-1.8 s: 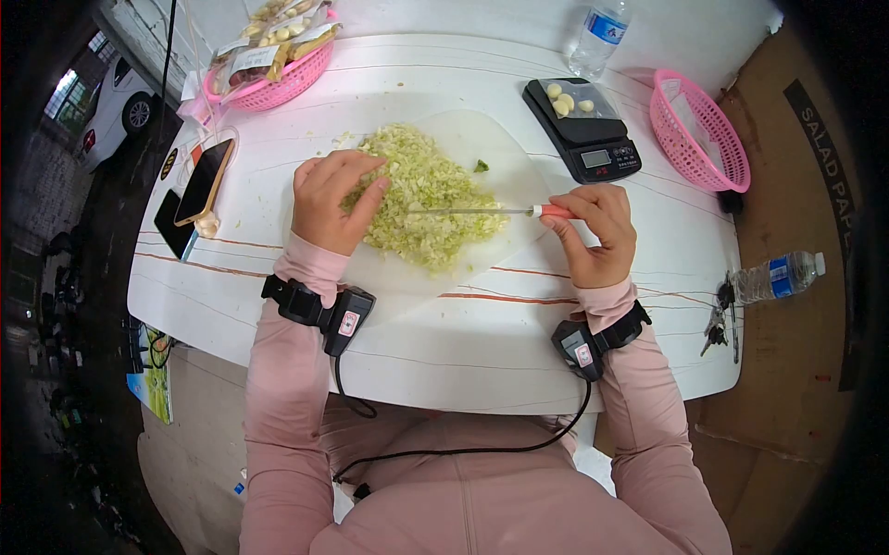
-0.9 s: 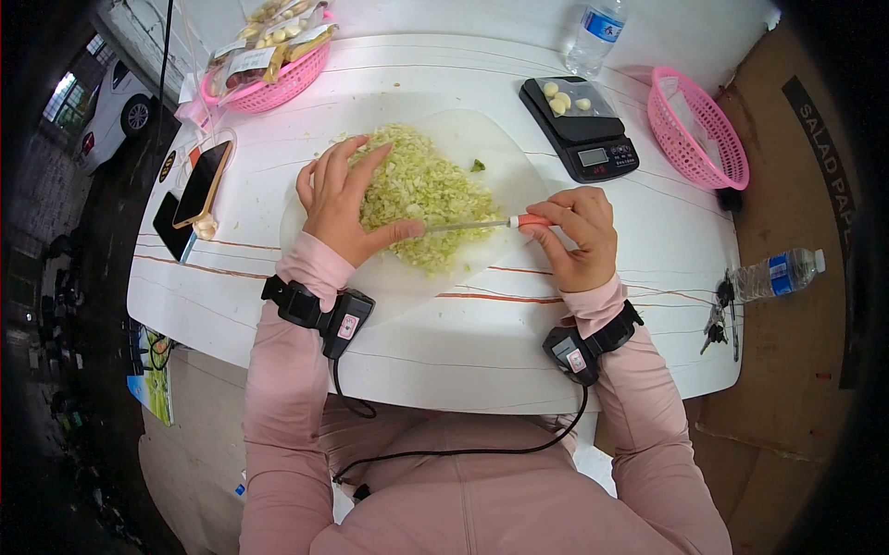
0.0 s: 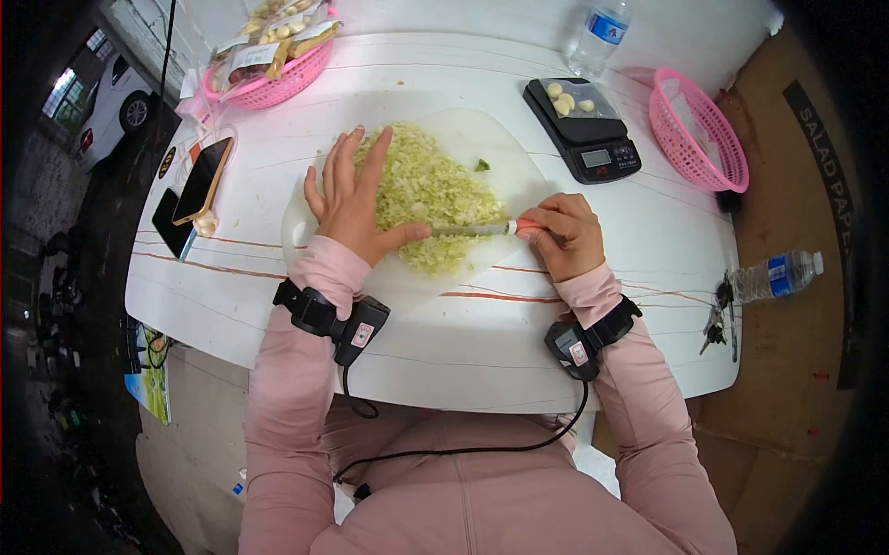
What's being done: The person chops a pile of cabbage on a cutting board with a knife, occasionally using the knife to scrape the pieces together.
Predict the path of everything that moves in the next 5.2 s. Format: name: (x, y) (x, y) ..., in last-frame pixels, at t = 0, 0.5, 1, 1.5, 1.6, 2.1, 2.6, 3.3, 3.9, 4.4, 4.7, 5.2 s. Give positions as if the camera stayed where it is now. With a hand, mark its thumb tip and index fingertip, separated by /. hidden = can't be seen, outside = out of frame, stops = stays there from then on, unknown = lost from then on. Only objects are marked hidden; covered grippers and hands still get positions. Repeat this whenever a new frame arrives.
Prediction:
right hand: (518, 236)/(521, 220) (531, 234)/(541, 216) (517, 231)/(520, 217) (523, 237)/(528, 219) (521, 236)/(526, 218) (516, 233)/(518, 218) (527, 238)/(525, 224) (528, 237)/(532, 221) (519, 234)/(521, 220) (524, 246)/(521, 234) (517, 237)/(518, 225) (532, 237)/(535, 223)

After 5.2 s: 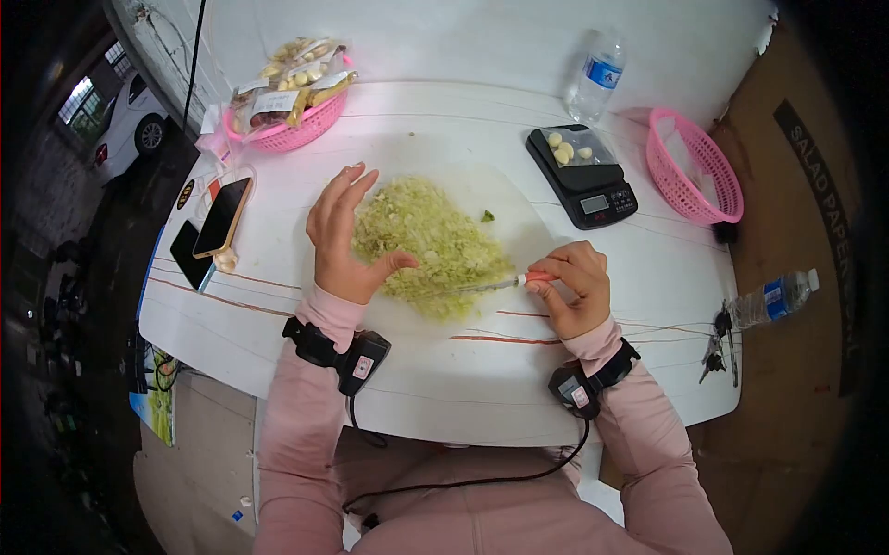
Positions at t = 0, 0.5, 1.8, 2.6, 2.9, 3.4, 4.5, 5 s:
left hand: (420, 261)/(369, 171) (411, 248)/(393, 248) (431, 294)/(432, 237) (428, 296)/(426, 214) (425, 294)/(426, 209) unknown
right hand: (533, 283)/(536, 270) (524, 287)/(524, 274) (524, 287)/(527, 270) (517, 291)/(523, 276) (516, 289)/(519, 276) (518, 284)/(521, 271) (519, 290)/(520, 281) (530, 287)/(530, 276)

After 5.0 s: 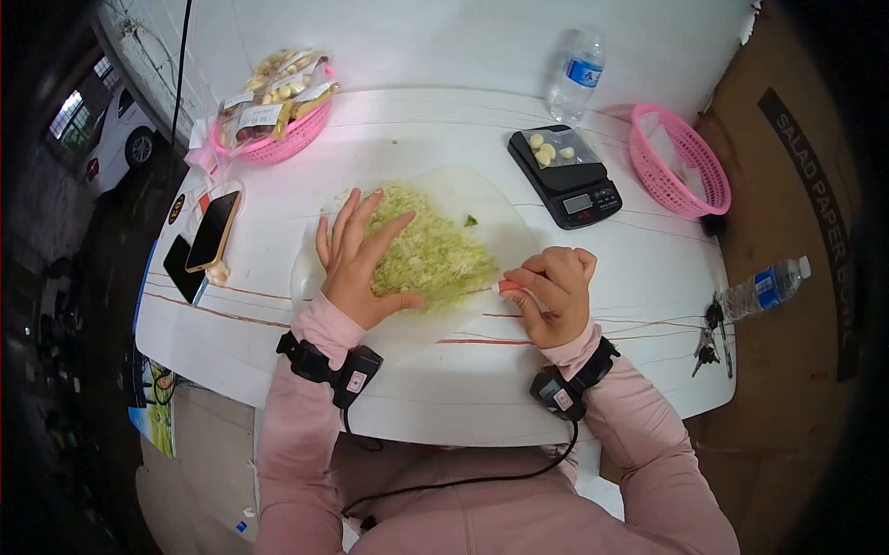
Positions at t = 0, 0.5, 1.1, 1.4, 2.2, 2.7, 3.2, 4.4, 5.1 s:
knife with orange-red handle: (481, 290) (477, 297) (472, 287) (473, 286) (476, 284) (475, 282) (474, 292) (475, 284) (481, 261)
right hand: (513, 290)/(513, 279) (502, 302)/(504, 288) (499, 291)/(501, 277) (496, 292)/(497, 277) (503, 290)/(506, 276) (499, 288)/(501, 275) (504, 291)/(504, 281) (500, 290)/(501, 276) (513, 272)/(518, 256)

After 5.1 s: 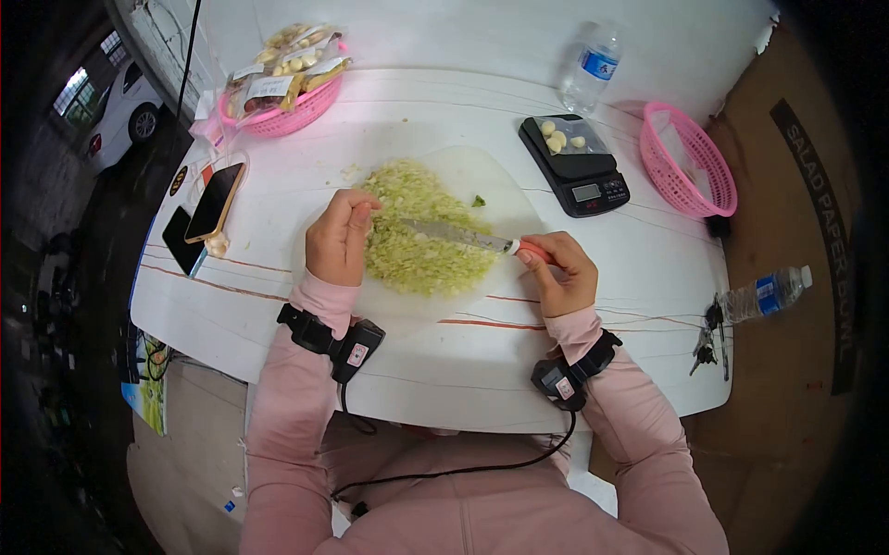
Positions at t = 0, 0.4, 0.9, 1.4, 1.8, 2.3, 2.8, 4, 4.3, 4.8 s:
knife with orange-red handle: (489, 241) (498, 222) (486, 214) (472, 225) (465, 234) (473, 239) (483, 232) (477, 238) (480, 236) (505, 216)
left hand: (365, 204)/(370, 208) (407, 227)/(401, 188) (459, 277)/(472, 227) (460, 285)/(474, 229) (445, 271)/(453, 205) (424, 246)/(407, 173) (418, 226)/(371, 152) (449, 270)/(444, 203) (438, 258)/(427, 194) (403, 216)/(391, 167)
right hand: (520, 254)/(526, 239) (530, 252)/(529, 235) (514, 261)/(507, 251) (506, 269)/(496, 259) (504, 273)/(494, 262) (513, 271)/(502, 266) (515, 276)/(518, 249) (518, 281)/(511, 253) (522, 280)/(518, 253) (548, 269)/(551, 245)

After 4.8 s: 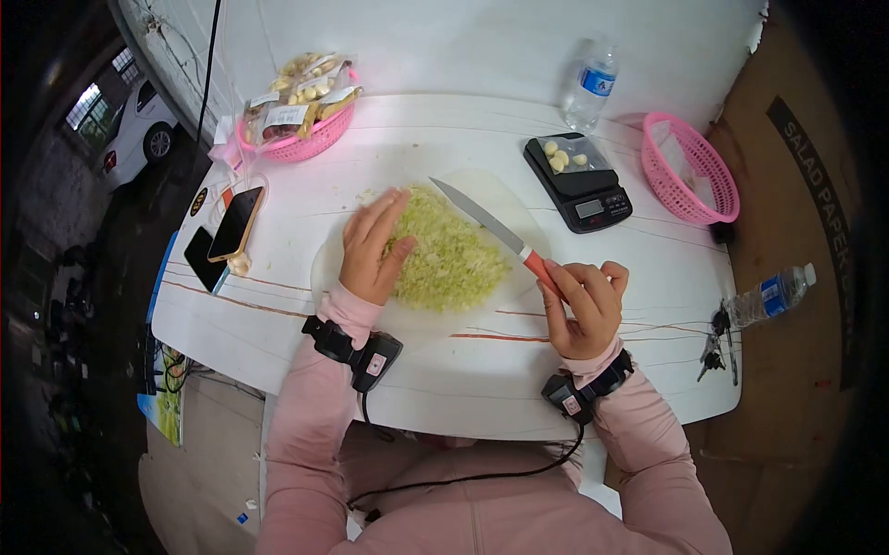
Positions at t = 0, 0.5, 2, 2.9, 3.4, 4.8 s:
knife with orange-red handle: (507, 236) (503, 241) (492, 247) (492, 256) stops
left hand: (415, 238)/(403, 192) (378, 216)/(378, 187) (385, 228)/(382, 220) (382, 237)/(383, 212) (399, 246)/(369, 197) (382, 239)/(384, 204)
right hand: (549, 284)/(550, 261) (541, 285)/(545, 263) (528, 279)/(529, 265) (530, 287)/(530, 274) stops

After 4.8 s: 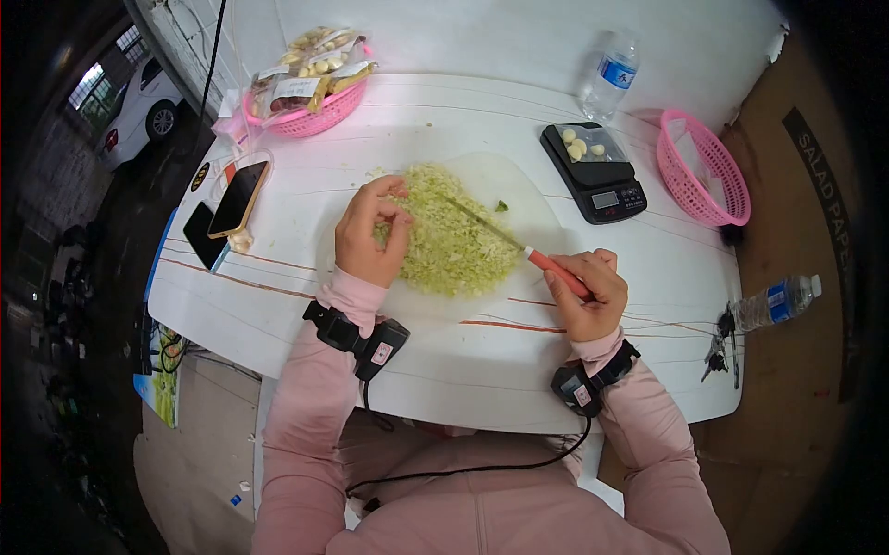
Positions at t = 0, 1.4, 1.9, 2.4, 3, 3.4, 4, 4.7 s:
knife with orange-red handle: (514, 241) (504, 250) (510, 239) (499, 247) (502, 244) (496, 253) (491, 260) (491, 280)
left hand: (394, 218)/(398, 182) (399, 218)/(410, 188) (402, 218)/(406, 185) (399, 211)/(396, 183) (395, 203)/(388, 182) (387, 205)/(386, 181) (364, 211)/(382, 184) (340, 216)/(370, 185)
right hand: (548, 280)/(549, 263) (542, 283)/(542, 267) (548, 277)/(550, 261) (539, 280)/(538, 261) (557, 268)/(545, 244) (553, 270)/(537, 247) (551, 276)/(530, 254) (533, 290)/(530, 273)

